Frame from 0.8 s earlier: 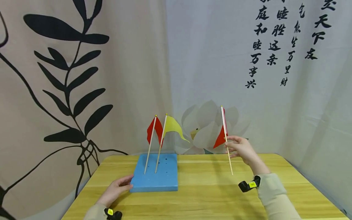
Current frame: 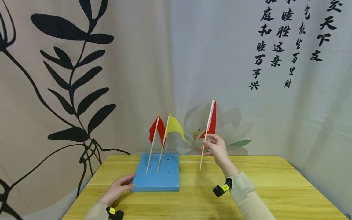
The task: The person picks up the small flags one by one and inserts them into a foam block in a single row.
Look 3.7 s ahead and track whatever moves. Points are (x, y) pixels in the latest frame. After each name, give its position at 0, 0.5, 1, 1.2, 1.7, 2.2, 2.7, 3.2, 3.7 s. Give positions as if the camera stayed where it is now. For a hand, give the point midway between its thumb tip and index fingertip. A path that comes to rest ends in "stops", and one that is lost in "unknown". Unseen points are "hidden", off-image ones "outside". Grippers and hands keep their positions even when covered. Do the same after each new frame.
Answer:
small red flag on a wooden stick: (208, 131) (198, 128) (186, 126) (183, 127) (177, 131) (174, 133) (174, 135) stops
right hand: (200, 138) (190, 137) (179, 136) (175, 138) (170, 141) (167, 143) (166, 145) (165, 146) (166, 148)

